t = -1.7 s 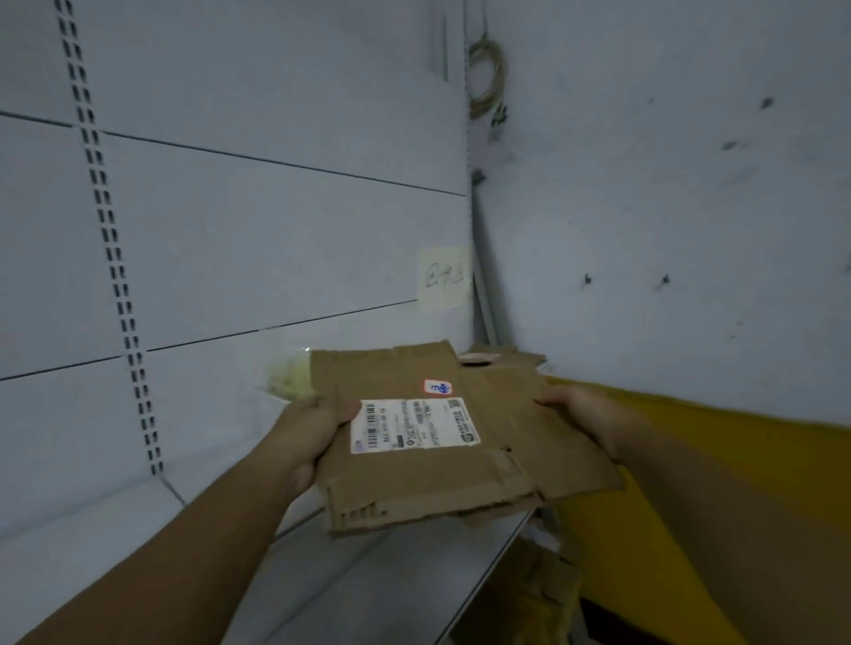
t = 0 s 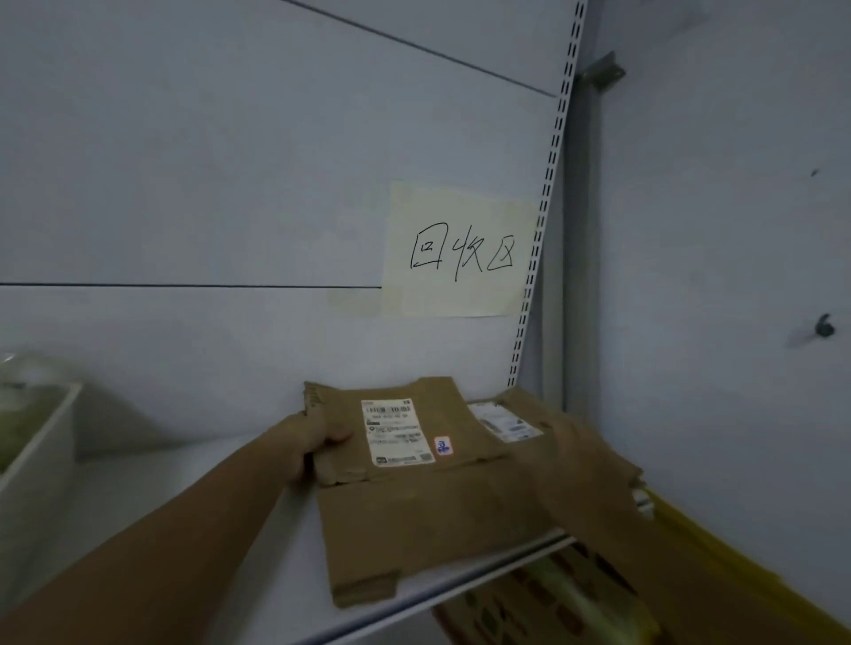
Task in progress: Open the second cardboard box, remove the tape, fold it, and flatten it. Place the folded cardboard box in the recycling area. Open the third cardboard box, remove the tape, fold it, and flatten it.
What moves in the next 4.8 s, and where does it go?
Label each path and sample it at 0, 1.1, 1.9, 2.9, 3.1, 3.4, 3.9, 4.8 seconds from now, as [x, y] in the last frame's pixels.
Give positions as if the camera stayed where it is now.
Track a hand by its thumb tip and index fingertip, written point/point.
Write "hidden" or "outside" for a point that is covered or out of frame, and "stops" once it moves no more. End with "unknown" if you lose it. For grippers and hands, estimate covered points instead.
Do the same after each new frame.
left hand: [355, 437]/[351, 429] [289, 476]/[272, 428] unknown
right hand: [522, 454]/[532, 414] [420, 465]/[411, 451] unknown

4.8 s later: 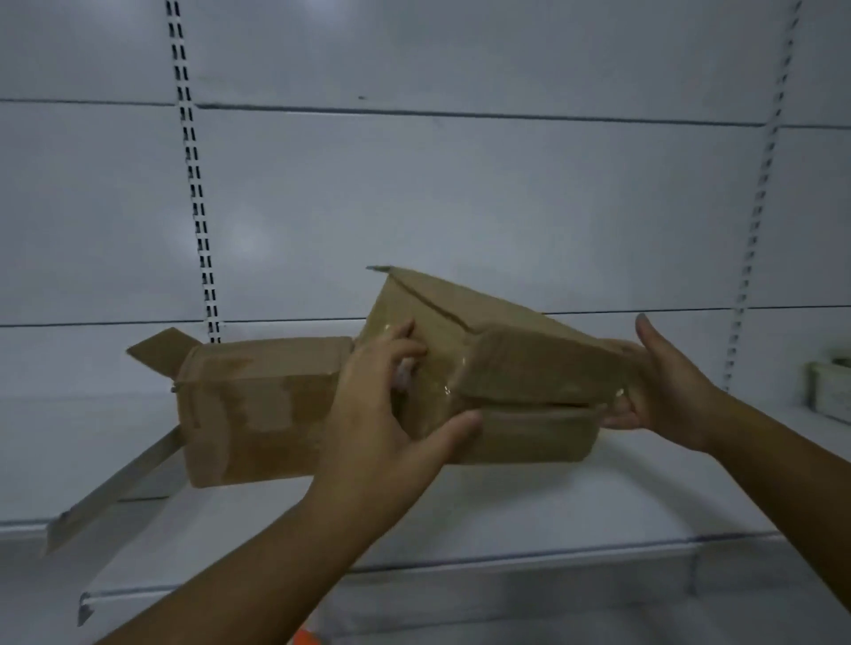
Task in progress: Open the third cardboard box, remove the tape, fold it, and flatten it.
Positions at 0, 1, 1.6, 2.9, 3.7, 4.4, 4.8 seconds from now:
brown cardboard box with white and yellow shipping label: [485, 376] [529, 432] [532, 426] [535, 421] [501, 437] [552, 422] [614, 435]
strip of clear packing tape: hidden [526, 378] [505, 413] [539, 343] [601, 388] [682, 377] [792, 331]
left hand: [481, 415]/[438, 349] [517, 426]/[510, 439] [503, 422]/[504, 439] [548, 413]/[535, 377] [543, 365]/[541, 359] [578, 341]/[585, 338] [836, 347]/[837, 315]
right hand: [634, 312]/[575, 345] [564, 337]/[555, 343] [527, 444]/[521, 391] [547, 323]/[545, 327] [624, 373]/[617, 384] [730, 393]/[727, 395] [783, 349]/[798, 331]

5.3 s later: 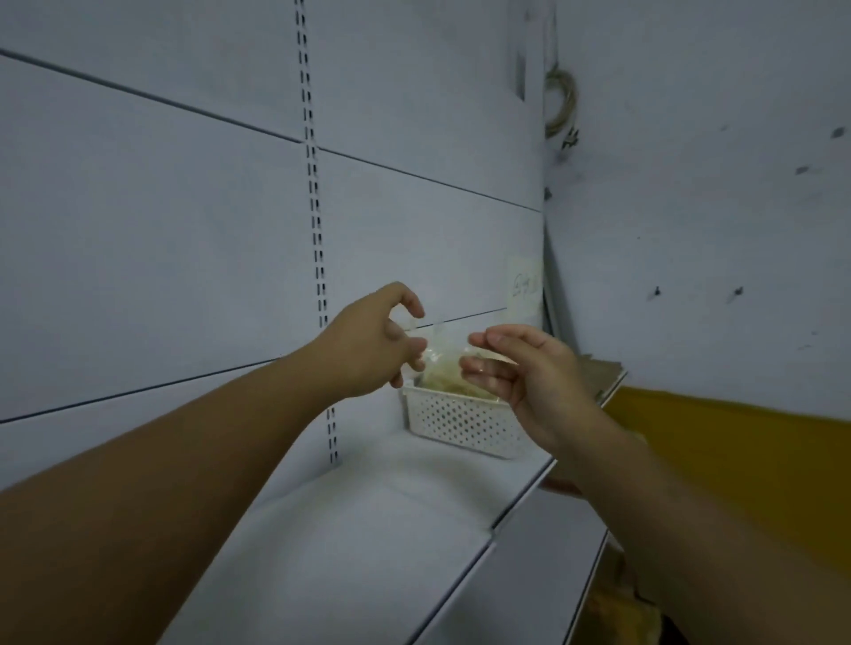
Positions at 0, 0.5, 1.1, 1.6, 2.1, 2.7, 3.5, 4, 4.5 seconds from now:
strip of clear packing tape: [445, 348] [495, 335] [478, 363] [494, 354] [497, 365] hidden hidden hidden hidden
left hand: [427, 339]/[429, 327] [479, 321]/[483, 322] [465, 376]/[473, 374] [496, 353]/[498, 344] [489, 365]/[493, 361] [425, 350]/[430, 352] outside outside outside
right hand: [479, 342]/[479, 340] [525, 319]/[526, 318] [492, 342]/[487, 343] [511, 308]/[487, 301] [513, 328]/[506, 334] [486, 356]/[483, 353] [102, 461]/[102, 435] outside outside

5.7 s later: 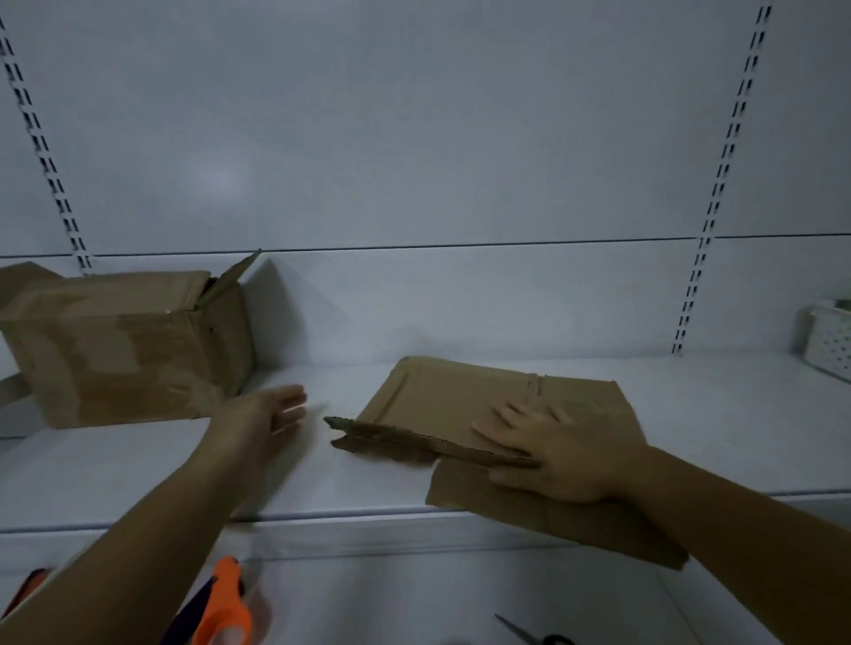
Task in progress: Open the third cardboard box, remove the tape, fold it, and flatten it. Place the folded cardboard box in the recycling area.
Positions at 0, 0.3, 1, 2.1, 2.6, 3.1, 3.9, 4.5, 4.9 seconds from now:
brown cardboard box with white and yellow shipping label: [499, 439] [525, 452] [709, 483] outside outside outside outside hidden hidden
left hand: [285, 416]/[310, 391] [433, 391]/[427, 365] [629, 433]/[582, 408] outside outside outside outside outside unknown
right hand: [490, 485]/[469, 425] [549, 398]/[503, 425] outside outside outside outside outside outside outside

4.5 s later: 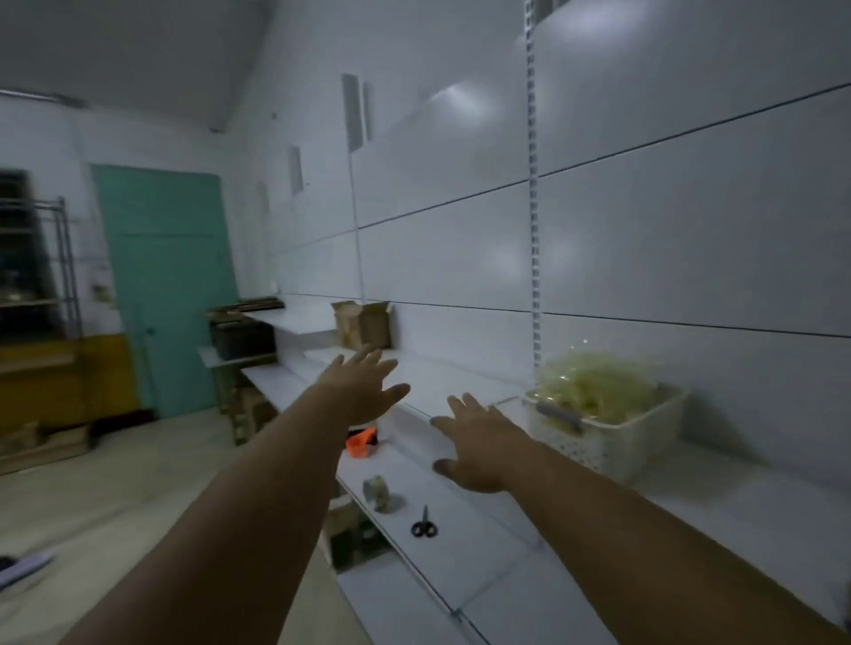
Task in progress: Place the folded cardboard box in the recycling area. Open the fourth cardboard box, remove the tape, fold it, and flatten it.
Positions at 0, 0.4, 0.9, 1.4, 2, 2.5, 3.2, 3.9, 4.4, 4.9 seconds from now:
brown cardboard box with patchy torn surface: [363, 326] [363, 326] [363, 326] [363, 326] [363, 326] [363, 330] [342, 314] [368, 329] [367, 345] [367, 346]
left hand: [406, 384]/[395, 354] [301, 395]/[299, 370] [283, 360]/[284, 343] [291, 352]/[292, 339] [334, 345]/[334, 339] [348, 343]/[347, 340] [322, 314]/[323, 299] [377, 298]/[387, 301] [384, 316]/[396, 316] [384, 316]/[396, 315]
right hand: [431, 457]/[429, 407] [343, 440]/[344, 407] [344, 384]/[348, 364] [327, 362]/[334, 348] [358, 341]/[369, 349] [361, 341]/[379, 338] [355, 315]/[361, 332] [361, 306]/[359, 304] [355, 341]/[371, 323] [354, 325]/[374, 324]

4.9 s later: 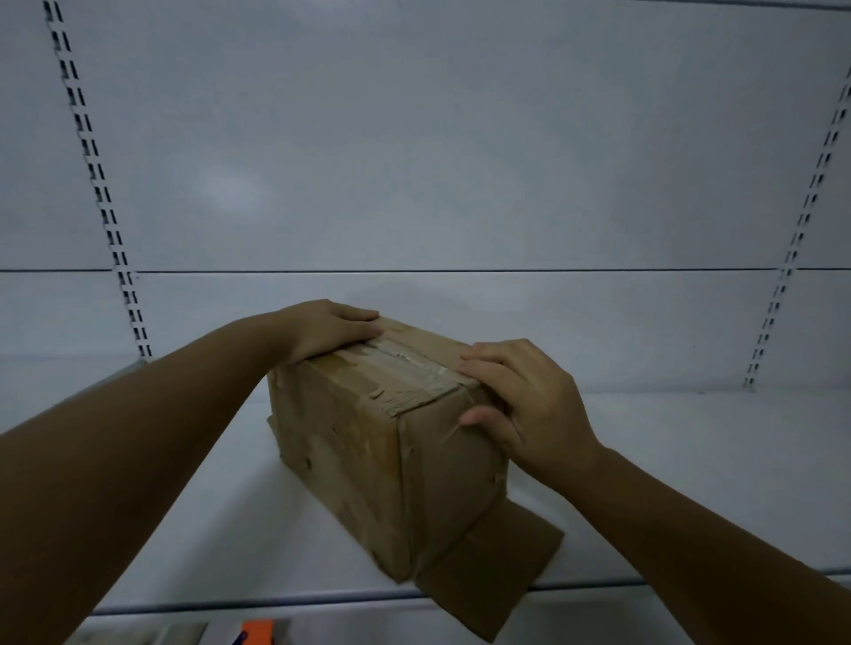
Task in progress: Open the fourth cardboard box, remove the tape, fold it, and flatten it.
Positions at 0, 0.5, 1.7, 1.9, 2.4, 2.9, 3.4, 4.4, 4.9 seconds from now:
brown cardboard box with patchy torn surface: [388, 442] [391, 443] [405, 449] [407, 443] [437, 442] [445, 432] [453, 430] [596, 399] hidden
strip of clear packing tape: [416, 362] [429, 366] [402, 327] [425, 317] [269, 334] [293, 398] [256, 356] outside outside
left hand: [383, 322]/[383, 311] [382, 319]/[382, 310] [409, 277]/[431, 322] [426, 313]/[437, 345] [210, 274]/[226, 282] [275, 406]/[296, 430] [252, 399]/[246, 359] outside outside
right hand: [454, 395]/[461, 363] [459, 415]/[464, 404] [409, 270]/[411, 281] [418, 218]/[422, 250] [405, 404]/[410, 341] [416, 349]/[413, 326] [423, 344]/[434, 336] outside outside

